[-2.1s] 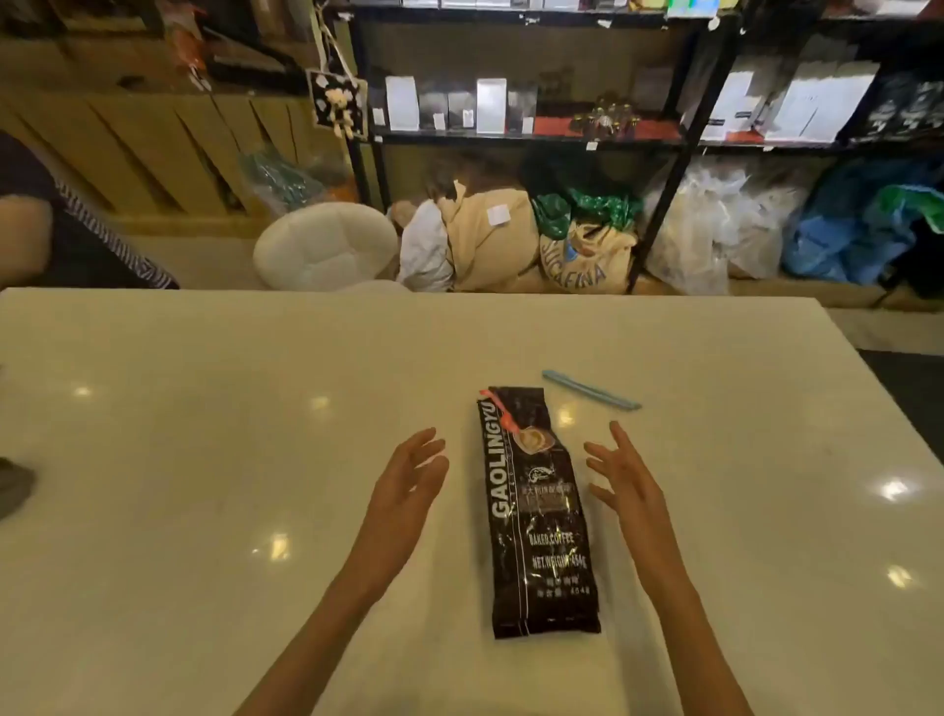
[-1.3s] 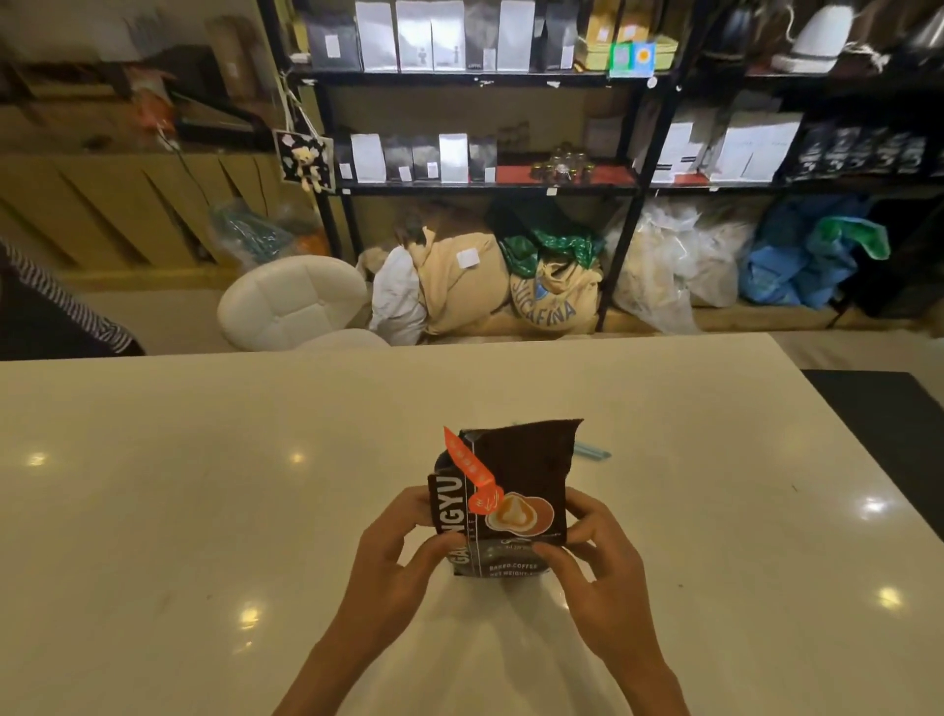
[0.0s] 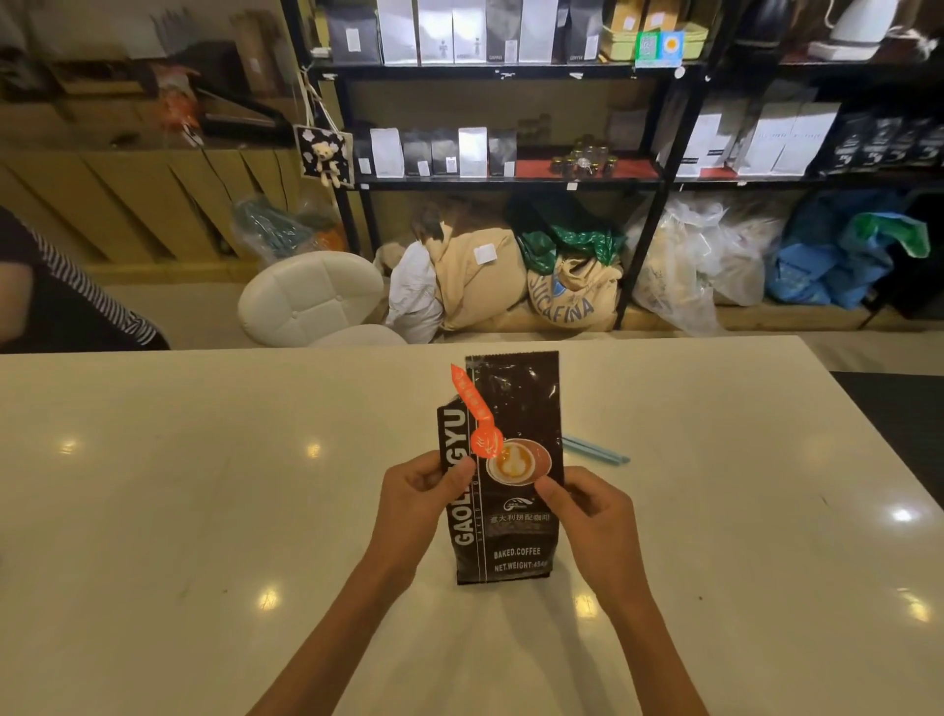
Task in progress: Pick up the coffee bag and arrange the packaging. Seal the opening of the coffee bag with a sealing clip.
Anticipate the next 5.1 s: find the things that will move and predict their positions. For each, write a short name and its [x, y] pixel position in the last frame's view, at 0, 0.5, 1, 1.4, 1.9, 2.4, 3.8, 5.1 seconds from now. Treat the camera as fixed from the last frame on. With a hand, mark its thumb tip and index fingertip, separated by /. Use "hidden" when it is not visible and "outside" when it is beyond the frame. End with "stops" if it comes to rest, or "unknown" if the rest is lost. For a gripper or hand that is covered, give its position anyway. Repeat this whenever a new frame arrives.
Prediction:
dark brown Gaolingyu coffee bag: [504, 484] [502, 490] [507, 526] [499, 529] [530, 506] [450, 521] [482, 530] [482, 526]
light blue sealing clip: [584, 447] [584, 447] [584, 447] [584, 447] [584, 447] [547, 435] [533, 493] [531, 509]
left hand: [473, 462]/[484, 453] [494, 503]/[492, 444] [485, 464]/[498, 468] [452, 445]/[475, 464] [518, 455]/[505, 454] [413, 480]/[419, 477] [470, 480]/[476, 498] [467, 481]/[467, 493]
right hand: [540, 477]/[538, 475] [546, 492]/[545, 448] [509, 471]/[528, 434] [546, 429]/[544, 399] [592, 438]/[539, 459] [560, 436]/[552, 455] [501, 490]/[504, 481] [539, 519]/[534, 505]

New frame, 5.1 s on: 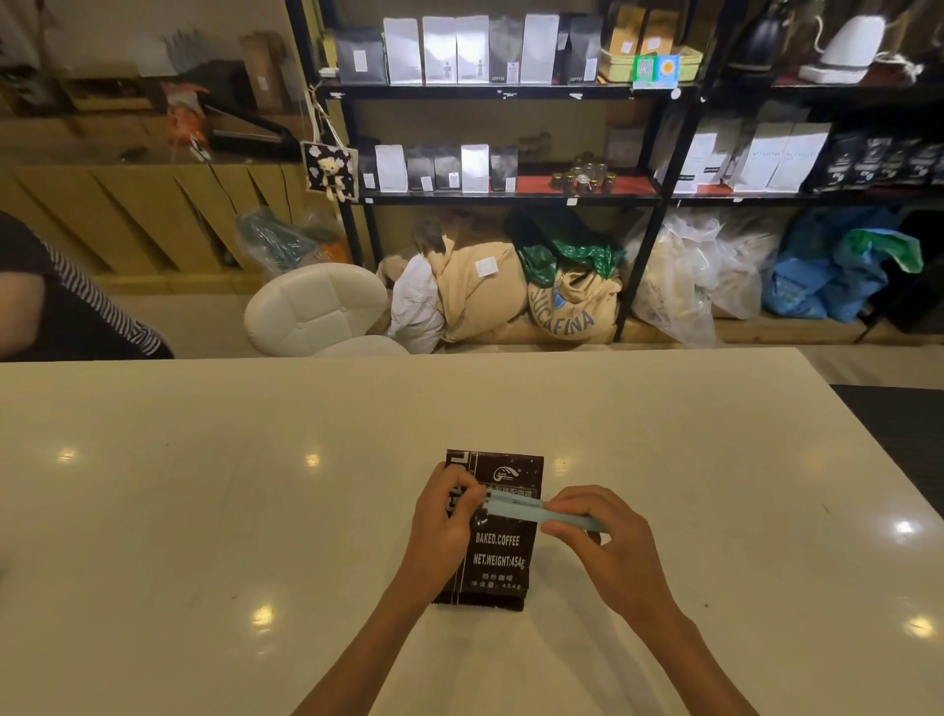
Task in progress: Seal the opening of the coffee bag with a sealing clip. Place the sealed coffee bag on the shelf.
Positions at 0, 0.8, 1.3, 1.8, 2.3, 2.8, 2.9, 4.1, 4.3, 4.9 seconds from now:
dark brown Gaolingyu coffee bag: [491, 531] [484, 522] [484, 517] [487, 516] [491, 520] [490, 519] [490, 518] [450, 500] [453, 498] [906, 619]
light blue sealing clip: [543, 512] [521, 458] [477, 465] [479, 457] [483, 457] [479, 456] [479, 454] [425, 437] [414, 432] outside
left hand: [476, 487]/[477, 499] [458, 485]/[420, 428] [467, 481]/[417, 420] [472, 479]/[426, 417] [463, 455]/[465, 439] [460, 456]/[459, 447] [460, 455]/[460, 448] [423, 452]/[429, 449] [436, 463]/[428, 447] [854, 561]/[864, 569]
right hand: [548, 523]/[543, 510] [550, 472]/[549, 459] [509, 464]/[527, 440] [508, 456]/[522, 434] [513, 458]/[527, 440] [512, 457]/[524, 441] [511, 457]/[524, 442] [453, 466]/[466, 452] [486, 449]/[470, 464] outside/[942, 610]

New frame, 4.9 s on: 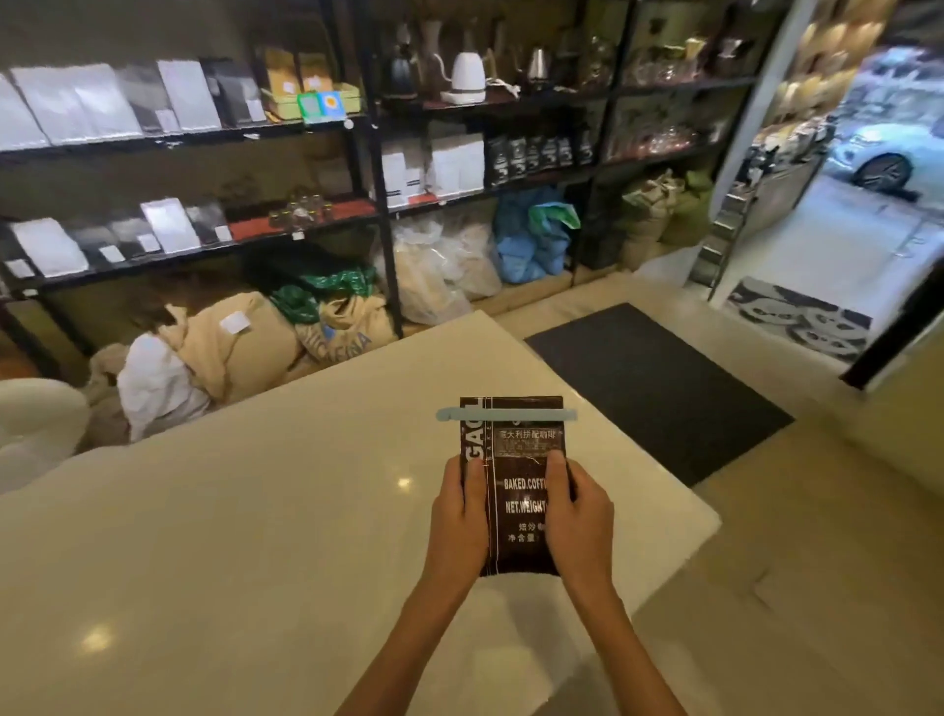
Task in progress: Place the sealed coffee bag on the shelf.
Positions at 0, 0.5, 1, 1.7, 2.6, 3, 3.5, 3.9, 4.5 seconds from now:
dark brown Gaolingyu coffee bag: [515, 486] [784, 441] outside [773, 194] [448, 173] [337, 171] [227, 170] [223, 182] [246, 213]
light blue sealing clip: [506, 415] [781, 379] outside [760, 173] [422, 162] [315, 160] [216, 159] [220, 173] [244, 204]
left hand: [476, 462]/[491, 464] [730, 411]/[753, 424] [923, 343]/[936, 362] [752, 193]/[750, 201] [443, 173]/[434, 174] [334, 174]/[323, 170] [229, 174]/[217, 170] [226, 194]/[208, 184] [217, 205]/[219, 200]
right hand: [551, 455]/[529, 467] [837, 440]/[801, 440] outside [786, 198]/[773, 205] [452, 167]/[444, 171] [345, 167]/[334, 170] [236, 178]/[235, 171] [227, 190]/[224, 181] [252, 221]/[250, 212]

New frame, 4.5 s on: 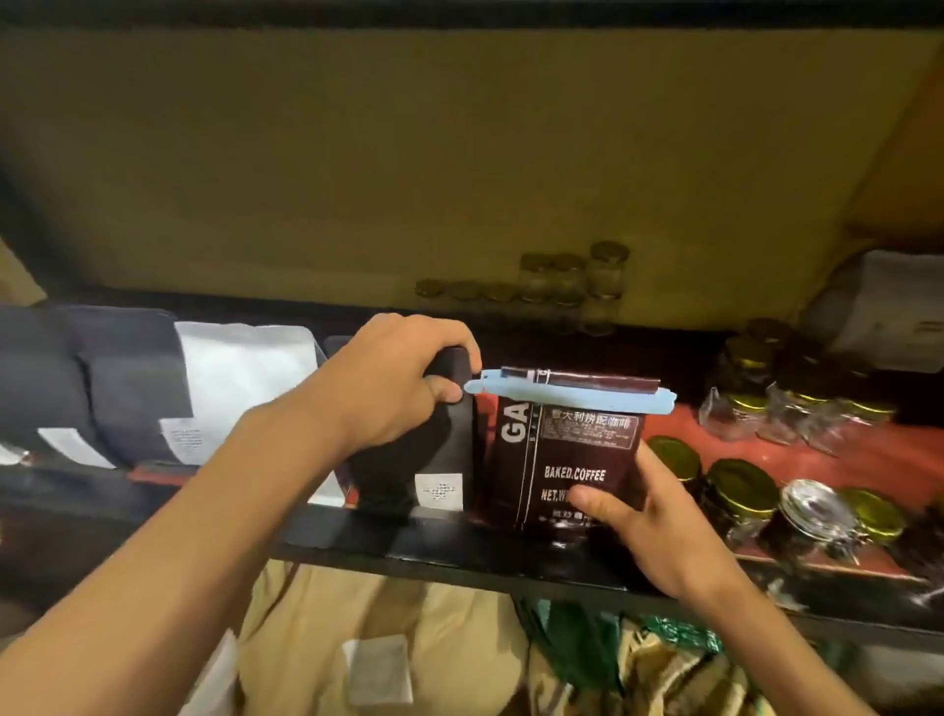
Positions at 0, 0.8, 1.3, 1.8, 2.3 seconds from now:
dark brown Gaolingyu coffee bag: [565, 458] [548, 454] [541, 455] [535, 454] [533, 455]
light blue sealing clip: [571, 394] [564, 390] [550, 395] [543, 394] [536, 390]
left hand: [460, 386]/[481, 368] [502, 380]/[505, 377] [479, 401]/[501, 378] [452, 397]/[508, 322] [443, 430]/[495, 310]
right hand: [571, 497]/[579, 430] [609, 414]/[653, 314] [551, 424]/[546, 376] [554, 424]/[552, 373] [532, 429]/[548, 328]

